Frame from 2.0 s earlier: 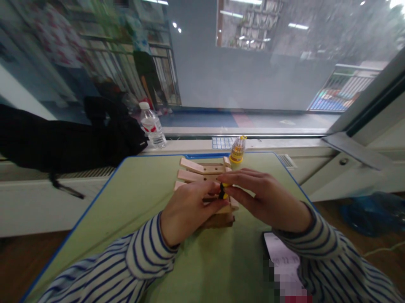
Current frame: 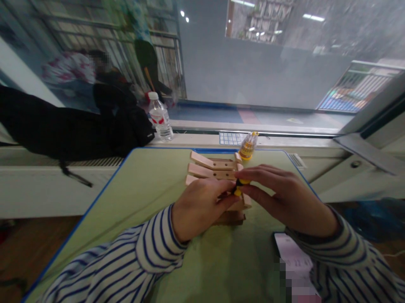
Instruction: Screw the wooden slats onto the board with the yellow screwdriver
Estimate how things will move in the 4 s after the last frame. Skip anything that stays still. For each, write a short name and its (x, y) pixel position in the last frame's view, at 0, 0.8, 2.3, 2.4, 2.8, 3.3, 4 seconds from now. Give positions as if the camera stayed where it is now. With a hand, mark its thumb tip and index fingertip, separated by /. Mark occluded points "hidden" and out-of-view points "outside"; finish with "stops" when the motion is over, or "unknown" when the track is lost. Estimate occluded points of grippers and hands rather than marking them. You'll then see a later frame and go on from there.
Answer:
left hand: (237, 197)/(237, 194) (237, 198)/(237, 193) (225, 206)/(222, 207) (226, 205)/(223, 206) (226, 206)/(223, 206) (207, 189)/(207, 186) (195, 202)/(194, 200)

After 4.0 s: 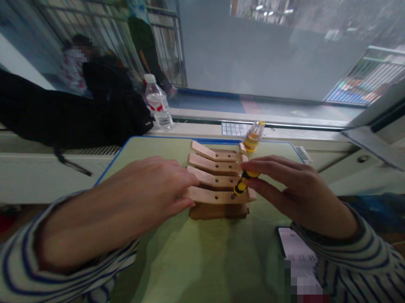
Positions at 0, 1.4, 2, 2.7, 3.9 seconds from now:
left hand: (196, 196)/(194, 193) (244, 190)/(241, 183) (245, 190)/(249, 187) (247, 193)/(244, 188) (246, 193)/(243, 189)

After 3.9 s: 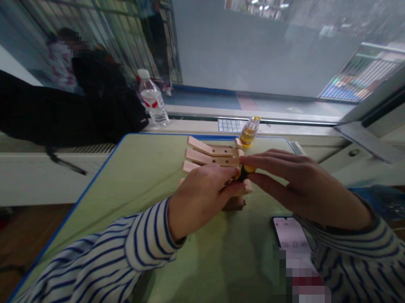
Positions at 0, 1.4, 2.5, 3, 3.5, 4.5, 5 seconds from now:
left hand: (243, 185)/(241, 181) (243, 184)/(243, 179) (245, 186)/(245, 177) (240, 182)/(241, 178) (239, 181)/(246, 176) stops
right hand: (256, 179)/(237, 165) (251, 179)/(238, 156) (249, 175)/(240, 164) (252, 178)/(235, 162) (250, 176)/(235, 164) (249, 178)/(231, 160) (246, 178)/(232, 163)

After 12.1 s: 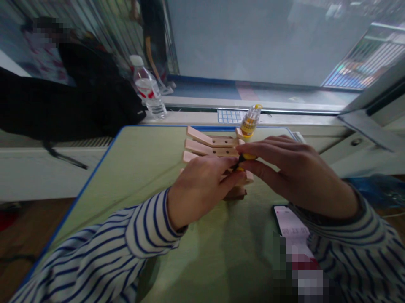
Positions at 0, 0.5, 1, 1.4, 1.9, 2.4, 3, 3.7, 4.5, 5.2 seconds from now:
left hand: (243, 173)/(241, 167) (240, 172)/(242, 168) (240, 175)/(241, 169) (221, 192)/(216, 184) (231, 188)/(214, 181) (228, 185)/(214, 180) (229, 184)/(215, 181) (225, 181)/(218, 179) (242, 170)/(240, 165) (239, 171)/(242, 170)
right hand: (247, 168)/(236, 155) (248, 169)/(233, 147) (248, 167)/(232, 153) (248, 167)/(232, 149) (247, 168)/(231, 150) (247, 167)/(232, 151) (248, 167)/(232, 151) (246, 168)/(231, 150) (248, 165)/(230, 148) (247, 166)/(231, 153)

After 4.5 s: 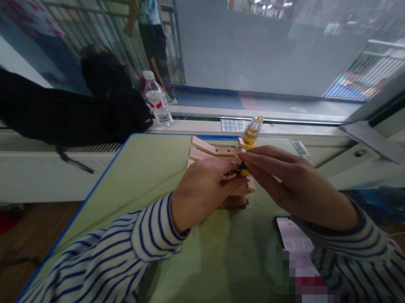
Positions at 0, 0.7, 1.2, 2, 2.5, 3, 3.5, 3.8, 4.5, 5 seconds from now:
left hand: (246, 179)/(244, 174) (243, 181)/(246, 179) (245, 181)/(246, 177) (242, 179)/(250, 179) (242, 179)/(245, 179) (241, 180)/(247, 180) (241, 180)/(248, 180) (242, 180)/(244, 182) stops
right hand: (252, 175)/(236, 159) (251, 176)/(236, 164) (249, 177)/(236, 163) (249, 176)/(237, 165) (247, 176)/(234, 163) (248, 177)/(233, 165) (245, 178)/(234, 166) (247, 179)/(234, 165) (252, 179)/(237, 168) (251, 179)/(237, 168)

